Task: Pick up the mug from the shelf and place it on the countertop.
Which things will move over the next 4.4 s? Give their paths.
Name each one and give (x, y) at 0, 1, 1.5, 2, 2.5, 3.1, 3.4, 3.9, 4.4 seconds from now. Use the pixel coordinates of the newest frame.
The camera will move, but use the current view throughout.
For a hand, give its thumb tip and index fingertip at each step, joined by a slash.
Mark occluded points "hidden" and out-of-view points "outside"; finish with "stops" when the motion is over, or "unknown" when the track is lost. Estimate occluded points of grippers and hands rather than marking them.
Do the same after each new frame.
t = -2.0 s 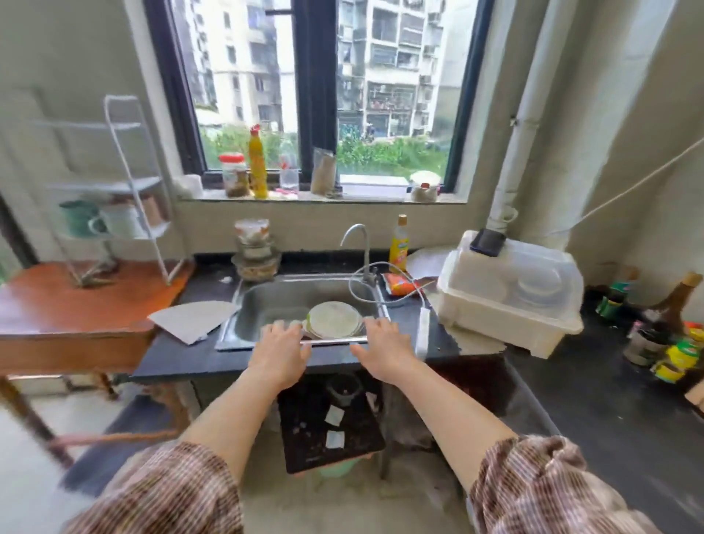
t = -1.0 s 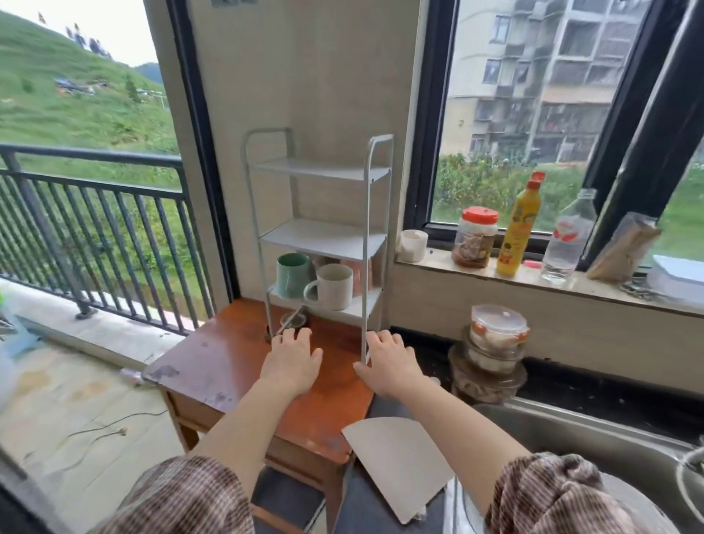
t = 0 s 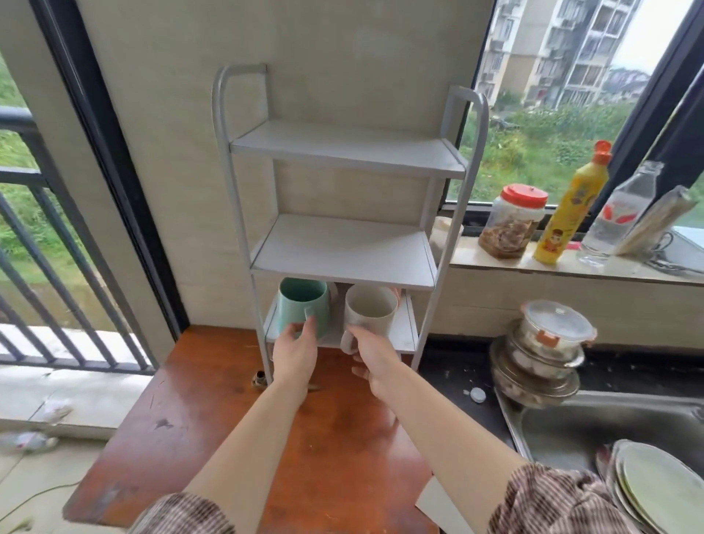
mint green mug: (303, 306) (331, 354) outside hidden hidden hidden hidden hidden hidden
white mug with orange print: (370, 312) (395, 364) outside outside hidden hidden hidden hidden hidden
left hand: (309, 314)/(308, 321) (319, 340)/(311, 360) (593, 526)/(565, 527) outside unknown
right hand: (347, 325)/(345, 332) (417, 364)/(418, 378) outside unknown

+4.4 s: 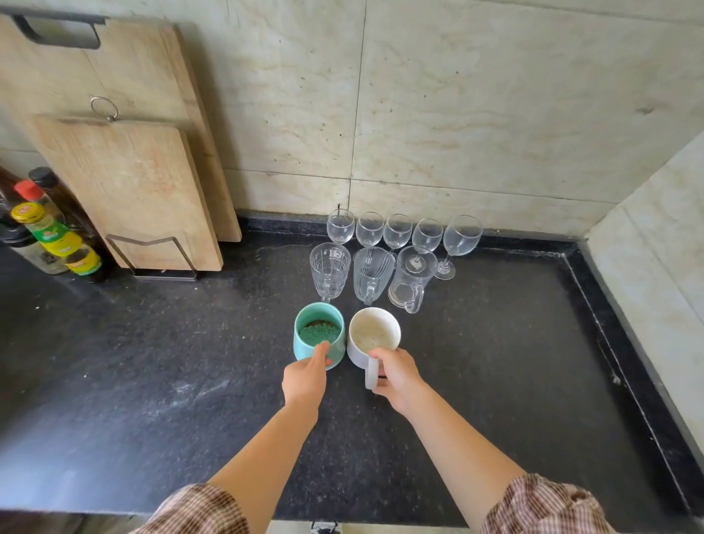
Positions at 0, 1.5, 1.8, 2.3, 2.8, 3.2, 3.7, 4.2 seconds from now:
left hand: (322, 342)/(330, 364) outside unknown
right hand: (370, 353)/(377, 353) outside unknown

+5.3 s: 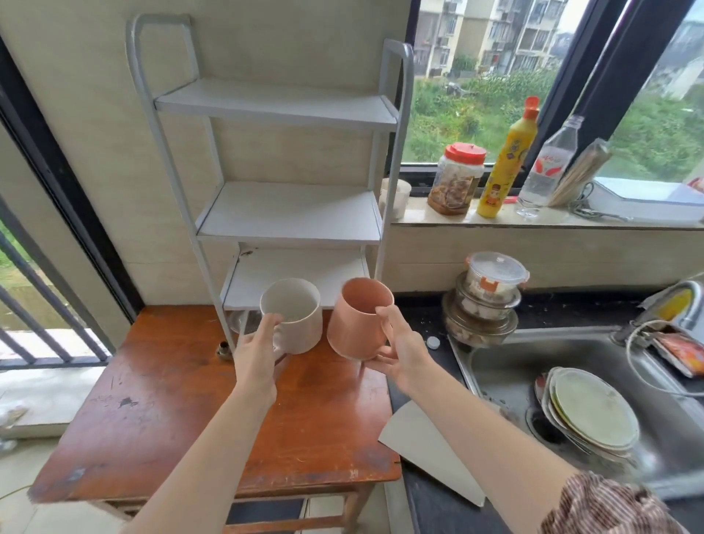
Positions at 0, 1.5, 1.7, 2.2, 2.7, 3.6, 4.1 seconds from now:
white mug: (292, 315) outside hidden hidden hidden hidden hidden
left hand: (281, 317)/(272, 324) outside outside unknown

